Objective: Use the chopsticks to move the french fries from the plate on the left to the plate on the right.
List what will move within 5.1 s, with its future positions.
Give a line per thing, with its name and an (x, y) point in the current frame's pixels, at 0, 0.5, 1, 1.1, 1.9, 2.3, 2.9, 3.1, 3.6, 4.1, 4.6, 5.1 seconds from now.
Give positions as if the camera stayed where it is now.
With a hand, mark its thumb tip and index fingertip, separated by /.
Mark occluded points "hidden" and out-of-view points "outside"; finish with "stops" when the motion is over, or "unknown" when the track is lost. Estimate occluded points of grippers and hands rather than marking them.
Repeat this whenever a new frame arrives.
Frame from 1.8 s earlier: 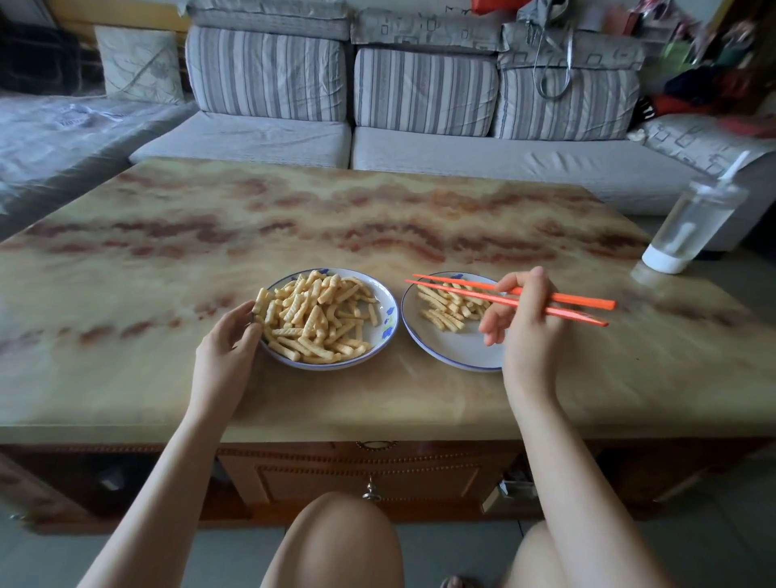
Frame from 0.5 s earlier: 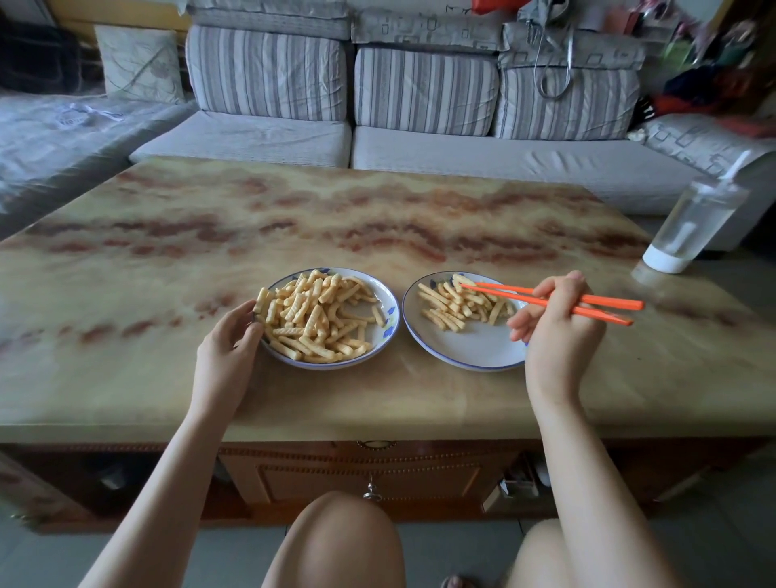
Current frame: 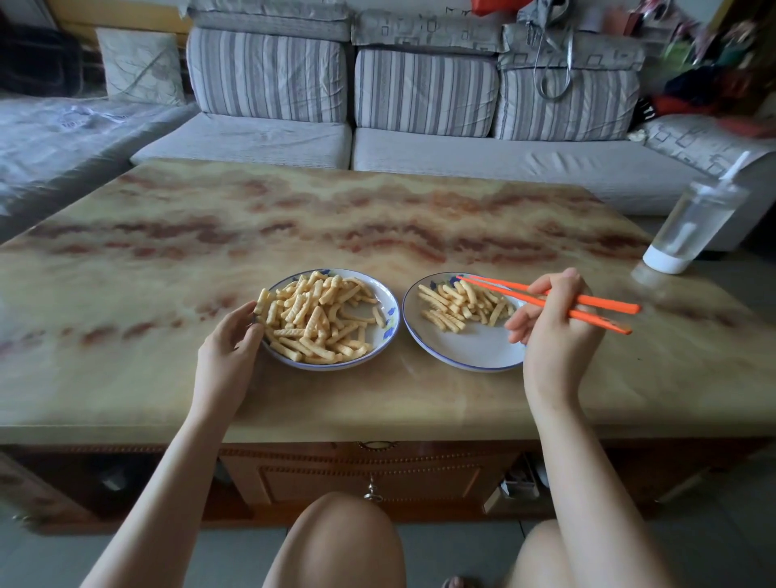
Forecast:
pair of orange chopsticks: (548, 299) (458, 306) (460, 304) (472, 302) (542, 305) (456, 309) (517, 303) (568, 306) (577, 309) (471, 313) (460, 312) (560, 308)
french fry: hidden (354, 318) (359, 309) (365, 300) hidden hidden hidden hidden hidden hidden hidden hidden
french fry: (378, 316) (378, 316) (378, 316) (378, 316) (378, 316) (370, 318) (415, 289) (464, 283) (486, 294) hidden hidden hidden
french fry: hidden hidden hidden hidden hidden hidden hidden hidden hidden (362, 333) (360, 321) (441, 281)
right hand: (574, 270)/(536, 293) (476, 272)/(445, 307) (481, 273)/(453, 306) (496, 272)/(464, 304) (569, 278)/(530, 302) (469, 276)/(443, 313) (542, 276)/(506, 303) (597, 282)/(558, 303) (599, 284)/(561, 303) (489, 278)/(460, 312) (482, 278)/(454, 315) (590, 283)/(550, 306)

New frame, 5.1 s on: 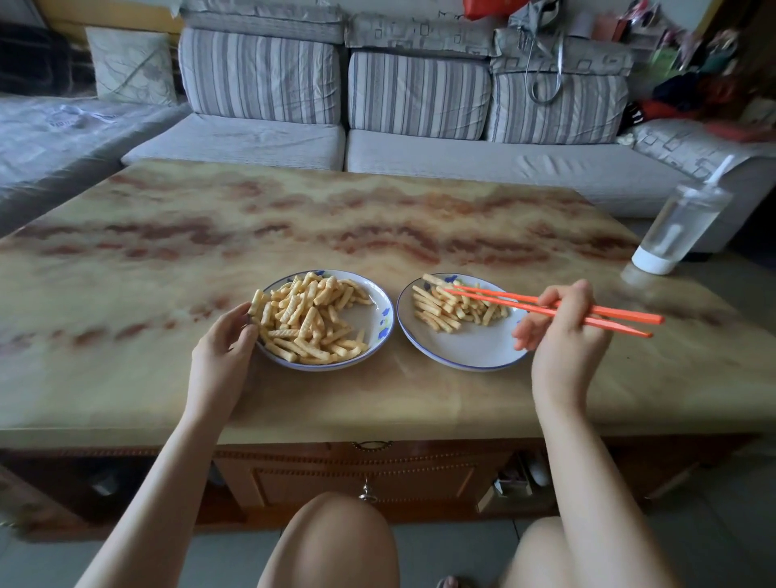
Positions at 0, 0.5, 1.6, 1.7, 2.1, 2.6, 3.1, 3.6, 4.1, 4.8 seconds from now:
pair of orange chopsticks: (552, 308) (586, 315) (428, 309) (433, 308) (535, 307) (572, 316) (499, 310) (442, 316) (520, 309) (522, 307)
french fry: (435, 281) (483, 292) hidden hidden hidden hidden hidden hidden hidden hidden
french fry: hidden hidden (334, 313) (338, 311) (425, 290) (472, 307) hidden hidden hidden hidden
french fry: hidden hidden hidden hidden hidden hidden (344, 331) (342, 332) (391, 299) hidden
right hand: (580, 283)/(542, 305) (610, 293)/(567, 310) (445, 278)/(418, 312) (456, 278)/(428, 310) (563, 281)/(524, 307) (592, 291)/(555, 315) (521, 280)/(489, 311) (457, 280)/(431, 321) (552, 282)/(515, 310) (548, 283)/(512, 307)

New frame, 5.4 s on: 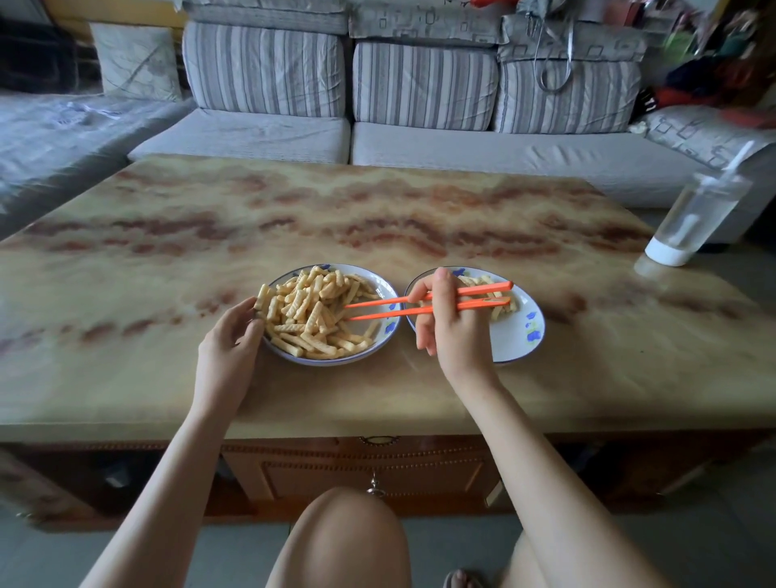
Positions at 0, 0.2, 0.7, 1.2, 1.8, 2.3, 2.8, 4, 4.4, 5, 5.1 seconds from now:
pair of orange chopsticks: (429, 304) (424, 304) (549, 295) (603, 303) (481, 303) (477, 295) (599, 291) (443, 284) (487, 278) (607, 285) (600, 287)
french fry: (338, 312) (338, 310) (430, 283) (492, 291) hidden hidden hidden hidden hidden hidden hidden
french fry: hidden hidden hidden hidden (352, 336) (364, 320) (487, 301) hidden hidden hidden hidden
french fry: hidden hidden hidden hidden hidden hidden (354, 326) (348, 330) (372, 307) (480, 292) (483, 292)
right hand: (441, 269)/(410, 302) (439, 270)/(411, 305) (579, 271)/(542, 294) (629, 281)/(587, 301) (504, 266)/(476, 302) (503, 257)/(475, 294) (626, 264)/(587, 291) (459, 244)/(438, 285) (509, 239)/(483, 278) (634, 259)/(595, 285) (624, 259)/(583, 287)

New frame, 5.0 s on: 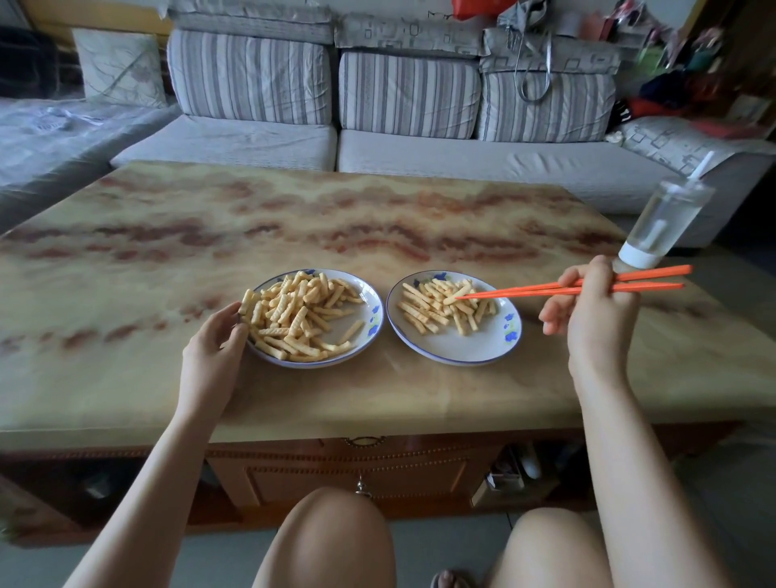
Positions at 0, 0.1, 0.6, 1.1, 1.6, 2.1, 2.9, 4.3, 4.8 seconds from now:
pair of orange chopsticks: (575, 286) (569, 288) (483, 281) (431, 284) (493, 282) (562, 293) (428, 311) (453, 306) (436, 316)
french fry: (352, 332) (352, 332) (352, 332) (345, 334) (372, 297) (457, 297) hidden hidden hidden
right hand: (599, 262)/(564, 286) (590, 262)/(553, 289) (502, 244)/(473, 279) (448, 250)/(427, 283) (522, 252)/(494, 281) (586, 268)/(548, 293) (444, 273)/(423, 313) (474, 268)/(450, 308) (450, 280)/(427, 322)

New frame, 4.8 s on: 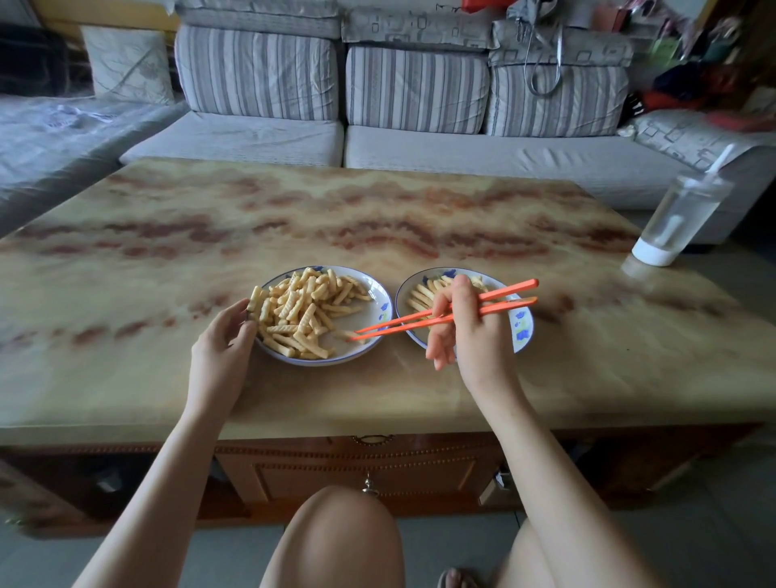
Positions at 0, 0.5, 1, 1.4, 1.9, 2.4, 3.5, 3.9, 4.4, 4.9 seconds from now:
pair of orange chopsticks: (446, 314) (557, 295) (568, 299) (459, 303) (400, 312) (393, 314) (533, 295) (438, 300) (417, 304) (532, 293)
french fry: (352, 336) (453, 283) hidden hidden hidden hidden hidden hidden hidden hidden
french fry: hidden hidden hidden hidden (300, 319) (304, 318) (449, 282) hidden hidden hidden
french fry: hidden hidden hidden hidden hidden hidden (327, 317) (327, 317) (329, 316) (428, 276)
right hand: (461, 277)/(438, 319) (585, 267)/(546, 295) (589, 271)/(550, 295) (482, 267)/(448, 303) (418, 279)/(393, 314) (409, 281)/(386, 317) (554, 264)/(519, 296) (459, 260)/(429, 299) (431, 270)/(406, 310) (558, 265)/(520, 291)

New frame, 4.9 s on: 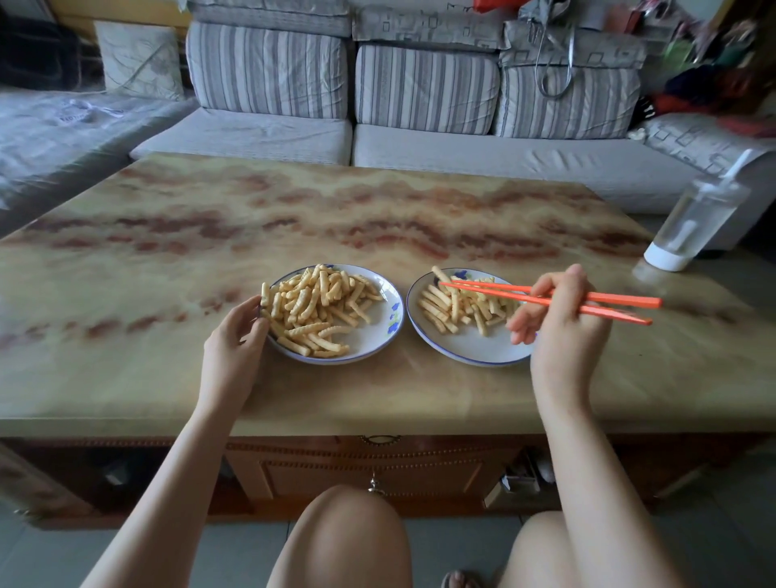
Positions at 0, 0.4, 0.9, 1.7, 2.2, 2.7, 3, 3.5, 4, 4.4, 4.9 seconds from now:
pair of orange chopsticks: (549, 296) (560, 302) (450, 304) (437, 303) (571, 297) (560, 295) (462, 310) (433, 321) (547, 297) (531, 294) (440, 306)
french fry: (443, 276) (458, 302) hidden hidden hidden hidden hidden hidden hidden hidden hidden
french fry: hidden hidden hidden (324, 310) (452, 279) (452, 289) hidden hidden hidden hidden hidden
french fry: hidden hidden hidden hidden hidden hidden (330, 344) (335, 339) (434, 287) (420, 301) (420, 301)
right hand: (576, 269)/(537, 294) (582, 271)/(543, 300) (473, 264)/(438, 302) (465, 266)/(434, 305) (602, 268)/(560, 296) (583, 268)/(544, 294) (484, 269)/(455, 311) (444, 282)/(420, 325) (572, 267)/(532, 297) (556, 262)/(518, 294) (457, 268)/(430, 308)

